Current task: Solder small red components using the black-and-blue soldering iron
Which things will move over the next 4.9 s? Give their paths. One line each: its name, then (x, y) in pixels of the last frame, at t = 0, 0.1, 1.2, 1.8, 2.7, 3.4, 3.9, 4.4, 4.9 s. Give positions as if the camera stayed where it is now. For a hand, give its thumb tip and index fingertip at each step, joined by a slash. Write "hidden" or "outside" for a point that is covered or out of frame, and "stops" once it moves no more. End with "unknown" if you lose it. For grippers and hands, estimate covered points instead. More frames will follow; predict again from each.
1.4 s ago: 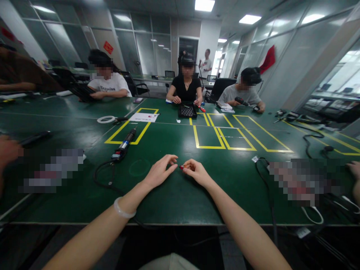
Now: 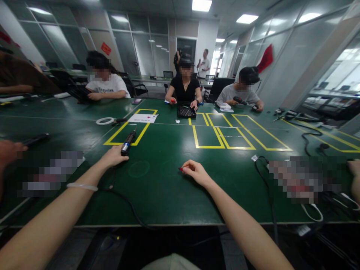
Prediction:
black-and-blue soldering iron: (129, 145) (130, 146) (176, 158) (176, 159) (172, 158) (124, 145) (120, 144) (115, 147) (115, 147)
right hand: (183, 169)/(183, 169) (182, 169)/(183, 169) (180, 174)/(182, 173) (177, 179)/(178, 175) (182, 172)/(182, 174) (182, 173)/(181, 174) (182, 173)/(181, 175) (181, 173)/(180, 175) (180, 175)/(179, 171)

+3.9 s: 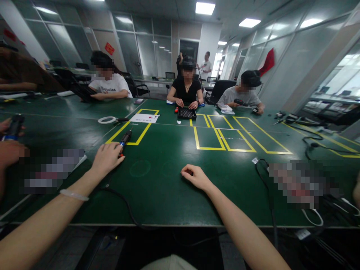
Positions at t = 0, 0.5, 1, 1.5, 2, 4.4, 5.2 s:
black-and-blue soldering iron: (123, 143) (118, 146) (118, 146) (118, 146) (118, 146) (132, 149) (172, 158)
left hand: (124, 155)/(121, 151) (138, 149)/(134, 149) (183, 168)/(185, 163) (181, 168)/(184, 164) (180, 171)/(182, 169) (137, 163)/(129, 155) (178, 182)/(171, 163)

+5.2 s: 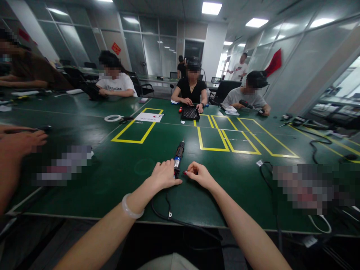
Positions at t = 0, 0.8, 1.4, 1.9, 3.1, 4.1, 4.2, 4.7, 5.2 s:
black-and-blue soldering iron: (178, 157) (179, 158) (181, 158) (171, 155) (125, 140) (124, 143) stops
left hand: (182, 182)/(176, 162) (186, 180)/(177, 161) (184, 175)/(181, 156) (170, 171)/(170, 151) (126, 149)/(120, 147) (187, 166)/(190, 164) (186, 165)/(189, 163) (187, 170)/(188, 169) (187, 169)/(188, 166)
right hand: (185, 173)/(189, 172) (182, 178)/(183, 175) (184, 174)/(184, 176) (187, 172)/(187, 175) (186, 173)/(186, 175) (185, 174)/(184, 172) (184, 173)/(185, 173) (188, 168)/(189, 171) (189, 167)/(189, 168)

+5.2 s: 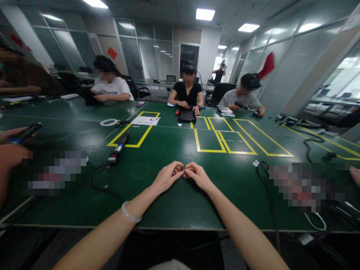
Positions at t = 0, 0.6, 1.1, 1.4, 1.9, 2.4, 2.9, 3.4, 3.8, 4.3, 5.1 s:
black-and-blue soldering iron: (119, 149) (119, 149) (119, 149) (119, 149) (120, 148) (121, 148) (151, 154) (176, 162) (177, 162) (179, 161) (179, 160)
small red component: (184, 170) (184, 171) (183, 171) (183, 170) (181, 172) (181, 172) (182, 173) (183, 174) (181, 175) (181, 175) (176, 174)
right hand: (185, 170)/(185, 171) (185, 171)/(186, 170) (183, 173)/(185, 170) (184, 172)/(185, 170) (183, 174)/(184, 171) (183, 174)/(184, 172) (183, 174)/(185, 172) (185, 175)/(185, 173) (183, 176)/(183, 175) (184, 175)/(184, 176) (183, 180)/(179, 176)

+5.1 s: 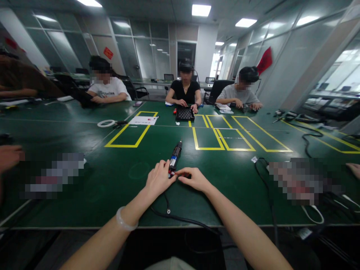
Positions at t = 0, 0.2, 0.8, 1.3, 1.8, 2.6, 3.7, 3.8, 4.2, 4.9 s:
black-and-blue soldering iron: (174, 158) (172, 159) (133, 151) (111, 146) (112, 143) (107, 148) stops
small red component: (173, 173) (169, 173) (128, 163) hidden hidden (177, 174) (178, 170) stops
left hand: (174, 174)/(171, 163) (171, 174)/(168, 162) (132, 163)/(127, 153) (112, 156)/(105, 149) (116, 149)/(111, 149) (178, 168)/(182, 167) (178, 173)/(179, 171) (179, 173)/(179, 170) (178, 171)/(180, 171) (175, 173)/(178, 170)
right hand: (179, 179)/(175, 175) (180, 178)/(176, 174) (181, 176)/(178, 174) (180, 176)/(177, 175) (179, 176)/(177, 175) (177, 177)/(178, 175) (179, 172)/(180, 169) (180, 171)/(180, 170) (182, 167)/(182, 174) (180, 173)/(180, 172)

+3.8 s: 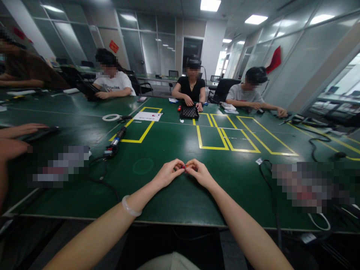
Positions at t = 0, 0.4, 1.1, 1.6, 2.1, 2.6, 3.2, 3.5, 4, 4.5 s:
black-and-blue soldering iron: (115, 142) (115, 142) (115, 142) (117, 138) (117, 141) (154, 150) (180, 157) (181, 158) (181, 157) (178, 155)
small red component: (184, 168) (185, 168) (184, 169) (183, 170) (183, 171) (183, 171) (183, 172) (181, 172) (181, 172) (173, 170)
left hand: (185, 170)/(185, 167) (184, 169)/(186, 169) (181, 170)/(183, 167) (128, 149)/(116, 139) (121, 154)/(114, 150) (157, 164)/(151, 155) (180, 176)/(176, 160) (181, 176)/(178, 161) (183, 173)/(179, 161) (177, 172)/(173, 157)

